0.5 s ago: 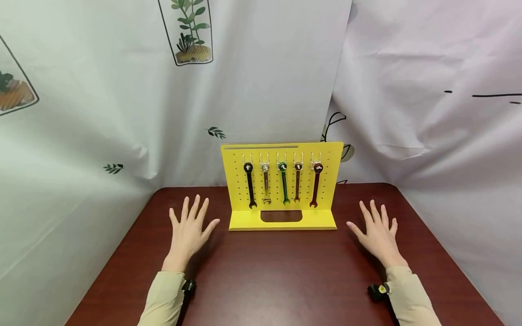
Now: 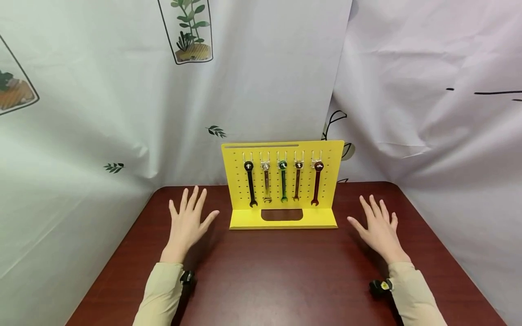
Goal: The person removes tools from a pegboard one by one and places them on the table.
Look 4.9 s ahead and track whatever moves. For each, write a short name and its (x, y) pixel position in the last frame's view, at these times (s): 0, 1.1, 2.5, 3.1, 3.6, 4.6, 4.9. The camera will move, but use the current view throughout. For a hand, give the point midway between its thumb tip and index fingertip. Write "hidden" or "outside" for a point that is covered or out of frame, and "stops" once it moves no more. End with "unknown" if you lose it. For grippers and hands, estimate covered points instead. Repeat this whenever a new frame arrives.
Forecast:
red wrench: (316, 184) (316, 184) (316, 184) (317, 186) (318, 185) (347, 187) (354, 194)
left hand: (206, 203) (220, 153) (227, 144) stops
right hand: (354, 208) (344, 179) (315, 178) (315, 178) (317, 179) (347, 181) (354, 186)

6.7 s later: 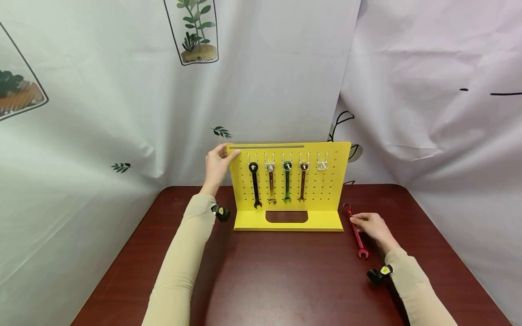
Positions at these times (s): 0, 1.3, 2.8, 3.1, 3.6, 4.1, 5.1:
right hand: (351, 222) (349, 228) (328, 195) (316, 190) (303, 183) (300, 179) (301, 177)

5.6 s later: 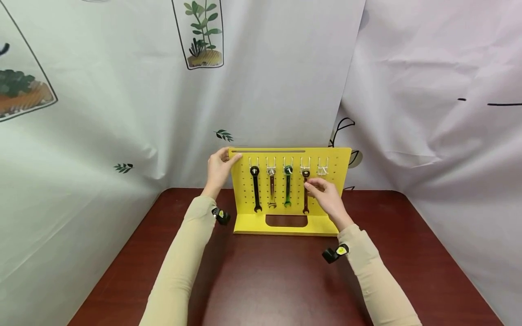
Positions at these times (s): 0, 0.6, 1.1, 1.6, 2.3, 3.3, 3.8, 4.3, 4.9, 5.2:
gold wrench: (306, 193) (314, 191) (333, 188) (349, 190) (365, 199) (365, 226) (364, 232) (364, 237) stops
right hand: (303, 183) (311, 180) (331, 179) (349, 179) (366, 189) (363, 213) (360, 220) (360, 226) stops

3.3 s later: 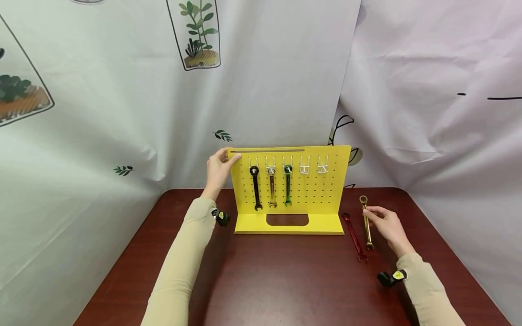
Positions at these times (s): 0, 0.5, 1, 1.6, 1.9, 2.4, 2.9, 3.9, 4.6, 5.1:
gold wrench: (366, 224) (365, 230) (365, 235) stops
right hand: (364, 211) (361, 218) (361, 224) (361, 227) (361, 228) (361, 230) (362, 230) (347, 214) (315, 199) (297, 192)

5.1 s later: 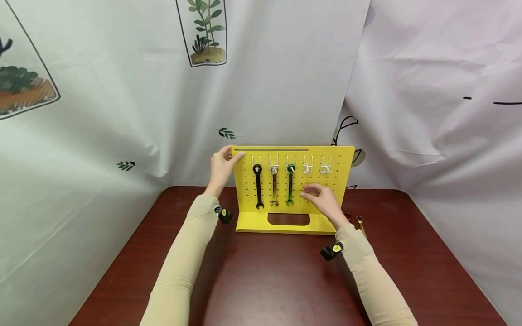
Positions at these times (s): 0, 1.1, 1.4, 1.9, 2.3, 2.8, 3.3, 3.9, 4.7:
green wrench: (290, 185) (287, 186) (290, 187) (291, 187) (291, 189) (291, 190) (292, 191) (295, 195) (323, 194)
right hand: (299, 191) (285, 181) (284, 179) (285, 178) (286, 179) (287, 179) (287, 181) (290, 184) (321, 181)

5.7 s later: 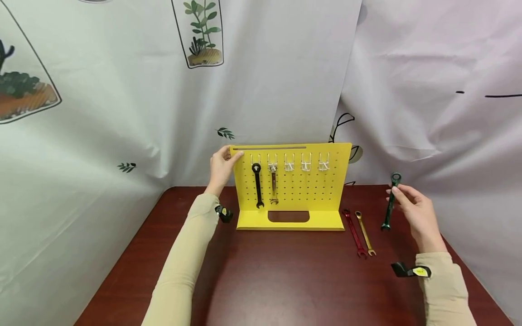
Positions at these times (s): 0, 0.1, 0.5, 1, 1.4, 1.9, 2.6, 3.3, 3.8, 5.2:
green wrench: (391, 203) (391, 206) (390, 216) (385, 228) (383, 231) (381, 233) (379, 235) stops
right hand: (392, 189) (392, 192) (389, 201) (383, 210) (380, 216) (378, 218) (374, 223) (373, 226) (374, 226) (361, 209)

